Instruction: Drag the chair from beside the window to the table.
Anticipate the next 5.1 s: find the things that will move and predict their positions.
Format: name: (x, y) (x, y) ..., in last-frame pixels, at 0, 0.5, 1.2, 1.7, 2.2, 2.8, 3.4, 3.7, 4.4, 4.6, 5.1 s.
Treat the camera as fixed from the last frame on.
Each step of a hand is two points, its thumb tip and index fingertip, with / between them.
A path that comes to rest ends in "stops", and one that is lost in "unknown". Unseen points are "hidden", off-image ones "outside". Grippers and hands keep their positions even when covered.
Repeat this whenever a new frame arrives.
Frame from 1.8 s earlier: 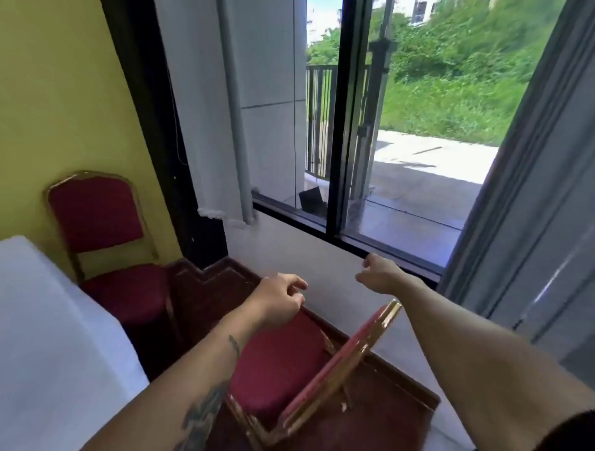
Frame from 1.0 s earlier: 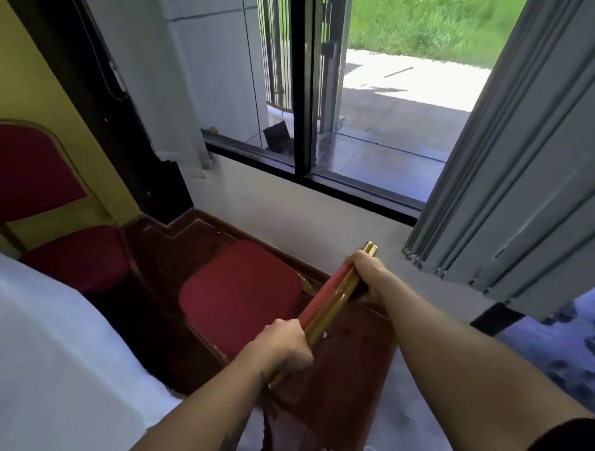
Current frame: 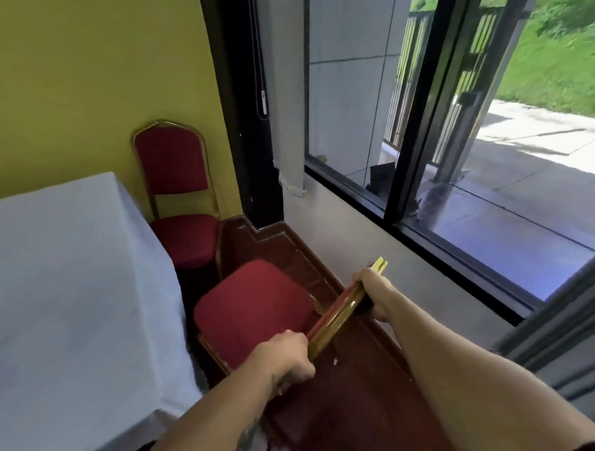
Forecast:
red padded chair with gold frame: (284, 321) (284, 318) (277, 314) (281, 303) (284, 314) (265, 311) (237, 311) (221, 310) (187, 326) (187, 328) (187, 323)
left hand: (306, 368)/(301, 361) (331, 339)/(321, 337) (328, 324)/(322, 328) (341, 314)/(337, 313) (372, 306)/(361, 306) (346, 281)/(334, 283) (304, 264)/(291, 265) (284, 251)/(271, 256) (259, 249)/(242, 259) (254, 256)/(236, 258) (251, 253)/(230, 264)
right hand: (349, 288)/(353, 286) (342, 258)/(343, 262) (332, 263)/(340, 246) (339, 255)/(348, 234) (354, 248)/(351, 228) (324, 234)/(319, 222) (283, 224)/(278, 216) (261, 217)/(253, 216) (225, 214)/(221, 204) (220, 221)/(219, 210) (215, 217)/(220, 215)

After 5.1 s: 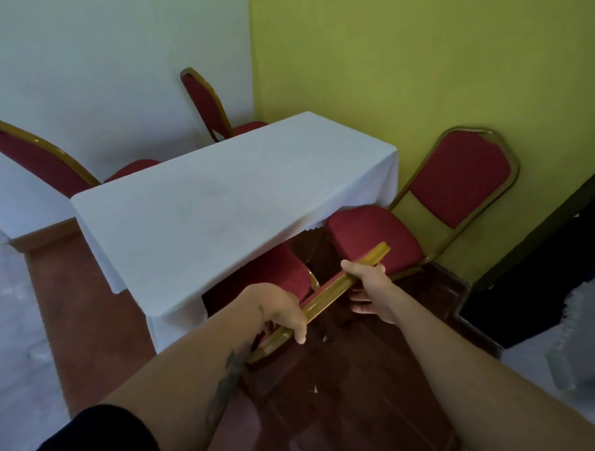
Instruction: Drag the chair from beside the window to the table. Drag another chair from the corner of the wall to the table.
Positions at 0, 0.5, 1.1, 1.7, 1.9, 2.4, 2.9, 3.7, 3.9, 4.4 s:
red padded chair with gold frame: (296, 293) (300, 279) stops
red padded chair with gold frame: (416, 212) (416, 212) (416, 212) (416, 212) (437, 215) (423, 211) (424, 211) (438, 219) (441, 219) (446, 222)
left hand: (302, 335)/(293, 313) (390, 226)/(398, 220) (491, 166)/(491, 166) (501, 132)/(486, 132) (501, 134)/(484, 132) (517, 149)/(481, 142) (526, 160)/(491, 149) (552, 196)/(511, 192) (551, 202)/(506, 188) (549, 211)/(510, 195)
right hand: (341, 263)/(362, 266) (437, 233)/(452, 223) (543, 198)/(558, 189) (528, 171)/(539, 163) (517, 168)/(524, 165) (504, 171)/(504, 174) (513, 181)/(518, 180) (539, 156)/(534, 159) (527, 155)/(528, 159) (528, 174)/(527, 171)

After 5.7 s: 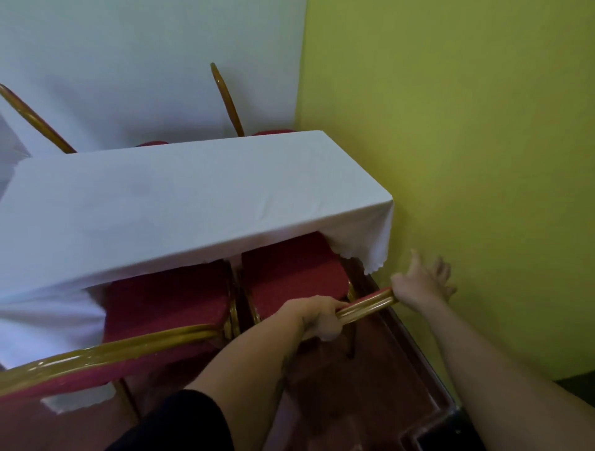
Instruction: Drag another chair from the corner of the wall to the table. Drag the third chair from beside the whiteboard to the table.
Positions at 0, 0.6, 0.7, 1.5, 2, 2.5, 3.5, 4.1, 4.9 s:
red padded chair with gold frame: (149, 330) (149, 330) (149, 330) (166, 322) (158, 312) (135, 311) stops
red padded chair with gold frame: (316, 290) (315, 277) (316, 274) (317, 271) (312, 268) (294, 247) stops
red padded chair with white-wrapped legs: (51, 135) (51, 135) (51, 135) (51, 135) (51, 135) (51, 135) (51, 135) (30, 117) (60, 122)
left hand: (326, 332)/(350, 304) (304, 307)/(322, 285) (301, 302)/(313, 286) (221, 319)/(217, 315) (238, 304)/(232, 298) outside/(7, 274) outside outside outside/(3, 92)
right hand: (396, 278)/(413, 252) (370, 259)/(373, 269) (366, 254)/(369, 264) (319, 253)/(330, 263) (318, 256)/(321, 258) (80, 243)/(68, 247) outside outside/(2, 94) (18, 109)/(27, 112)

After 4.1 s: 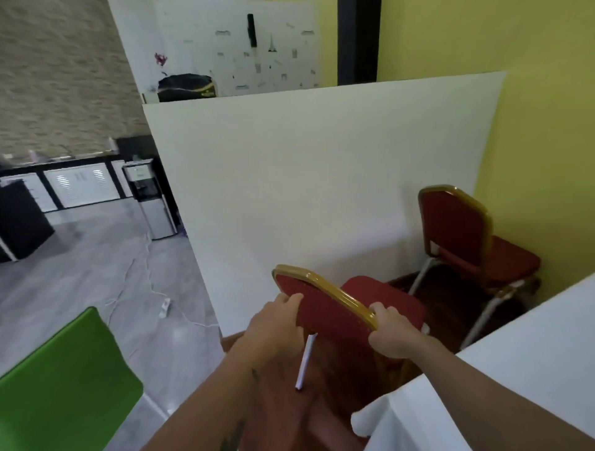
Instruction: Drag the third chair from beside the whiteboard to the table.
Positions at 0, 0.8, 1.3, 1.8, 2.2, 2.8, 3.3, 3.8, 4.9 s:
red padded chair with white-wrapped legs: (349, 316) (345, 307) (365, 311) (391, 316) (396, 318) (386, 321) (393, 317) (392, 328) (439, 326)
left hand: (301, 324)/(302, 292) (318, 289)/(322, 290) (329, 286)/(337, 286) (347, 277)/(353, 277) (344, 282)/(357, 280) (335, 257)/(342, 253) (345, 245)/(348, 250) (351, 241)/(359, 244) (404, 233)/(413, 235)
right hand: (370, 335)/(371, 309) (361, 317)/(356, 313) (359, 317)/(358, 318) (372, 315)/(375, 312) (363, 314)/(369, 309) (324, 287)/(330, 286) (326, 278)/(330, 277) (323, 267)/(335, 270) (367, 254)/(382, 265)

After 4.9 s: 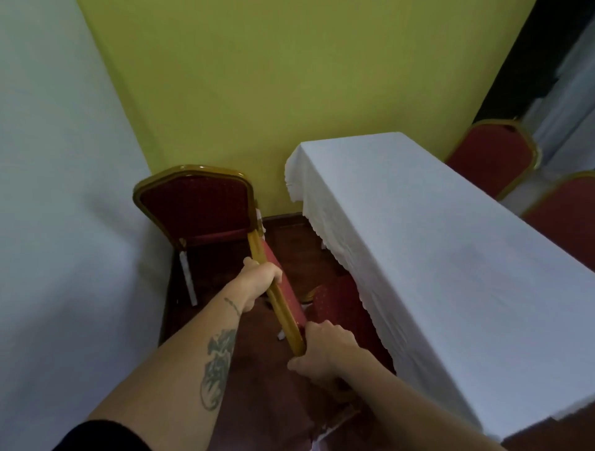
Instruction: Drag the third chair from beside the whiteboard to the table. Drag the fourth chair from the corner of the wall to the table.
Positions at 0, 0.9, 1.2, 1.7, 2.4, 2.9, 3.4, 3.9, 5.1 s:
red padded chair with white-wrapped legs: (311, 307) (299, 272) (299, 272) (299, 272) (299, 272) (299, 272) (299, 272) (299, 272) (320, 290)
red padded chair with white-wrapped legs: (206, 219) (219, 216) (219, 215) (217, 222) (243, 228) (256, 227) (253, 238) (268, 241) (289, 237)
left hand: (282, 279)/(261, 265) (161, 173)/(165, 163) (160, 188)/(165, 166) (176, 183)/(174, 185) (162, 189)/(172, 188) (181, 167)/(180, 176) (186, 183)/(170, 179) (198, 177)/(191, 171) (247, 194)/(246, 197)
right hand: (288, 363)/(306, 343) (213, 192)/(225, 172) (213, 179)/(216, 156) (221, 182)/(228, 177) (211, 203)/(217, 196) (209, 208)/(212, 201) (192, 212)/(203, 206) (192, 204)/(207, 200) (247, 232)/(260, 226)

